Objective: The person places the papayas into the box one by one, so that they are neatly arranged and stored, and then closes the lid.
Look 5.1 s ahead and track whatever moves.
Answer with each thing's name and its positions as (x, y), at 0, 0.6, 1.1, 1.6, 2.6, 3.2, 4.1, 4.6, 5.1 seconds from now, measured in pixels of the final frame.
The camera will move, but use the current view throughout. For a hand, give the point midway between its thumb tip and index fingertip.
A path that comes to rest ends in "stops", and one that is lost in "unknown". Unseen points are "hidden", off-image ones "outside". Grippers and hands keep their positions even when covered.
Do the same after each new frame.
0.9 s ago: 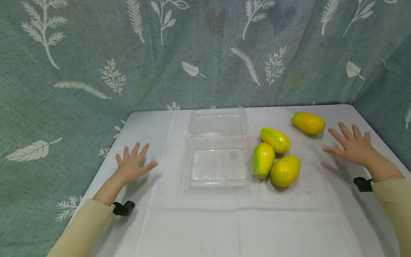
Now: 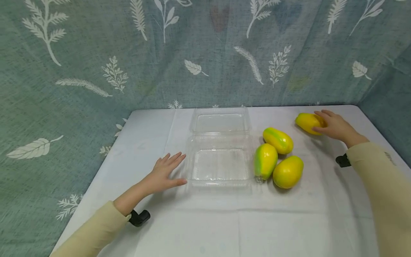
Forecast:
yellow papaya: (311, 124) (310, 124) (311, 124) (307, 118) (297, 105) (273, 102) (240, 113) (223, 123) (208, 134)
right hand: (304, 121) (302, 122) (303, 123) (300, 115) (291, 102) (268, 100) (236, 112) (219, 123) (203, 132)

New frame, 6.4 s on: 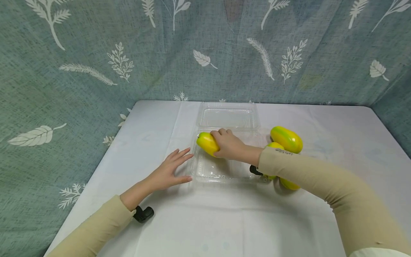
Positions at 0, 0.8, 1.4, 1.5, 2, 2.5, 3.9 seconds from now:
right hand: (205, 143) (205, 143) (203, 142) (203, 142) (203, 142) (203, 142) (255, 114)

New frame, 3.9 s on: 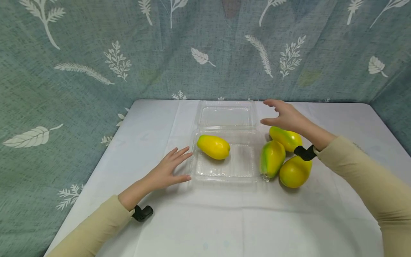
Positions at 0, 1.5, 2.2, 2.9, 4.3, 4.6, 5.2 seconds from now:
yellow papaya with green stripe: (285, 139) (286, 138) (289, 134) (289, 124) (254, 130) (249, 132) (242, 138)
right hand: (254, 112) (278, 133) (281, 130) (283, 120) (249, 128) (245, 130) (236, 138)

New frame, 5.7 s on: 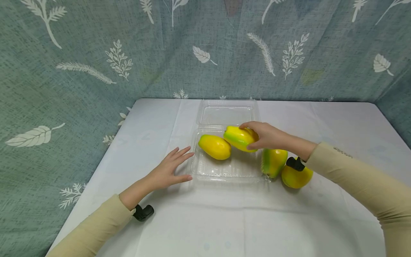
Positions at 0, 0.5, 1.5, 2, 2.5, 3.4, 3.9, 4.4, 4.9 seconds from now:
yellow papaya: (215, 147) (215, 147) (215, 147) (215, 147) (215, 147) (205, 153) (207, 153) (211, 157) (221, 167)
right hand: (236, 138) (235, 140) (236, 142) (237, 142) (235, 140) (197, 150) (199, 153) (205, 159) (212, 170)

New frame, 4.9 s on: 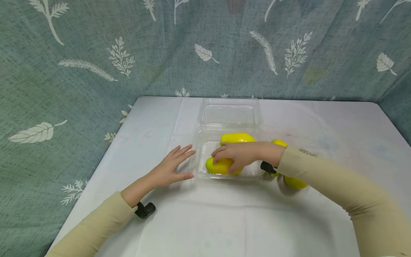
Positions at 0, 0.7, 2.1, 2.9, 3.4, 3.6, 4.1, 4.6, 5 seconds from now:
yellow papaya: (223, 165) (238, 164) (243, 164) (237, 163) stops
plump yellow papaya: (296, 181) (296, 181) (296, 181) (296, 181) (296, 181) (296, 181) (296, 181) (296, 181) (303, 168)
right hand: (214, 168) (225, 163) (235, 162) (259, 152) (280, 156) (289, 156) (305, 150) (299, 158) (295, 161)

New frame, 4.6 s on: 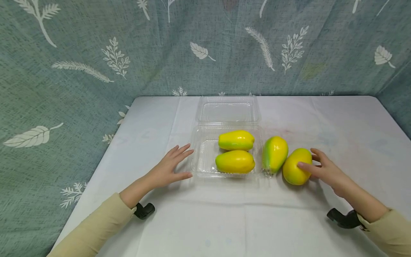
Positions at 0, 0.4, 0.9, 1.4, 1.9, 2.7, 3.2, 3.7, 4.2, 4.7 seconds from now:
plump yellow papaya: (298, 167) (296, 167) (296, 168) (302, 158) (286, 142) (249, 121) (227, 124) (213, 132) (207, 135) (205, 137)
right hand: (297, 155) (293, 158) (293, 158) (301, 148) (287, 133) (247, 116) (222, 123) (208, 129) (201, 134) (199, 135)

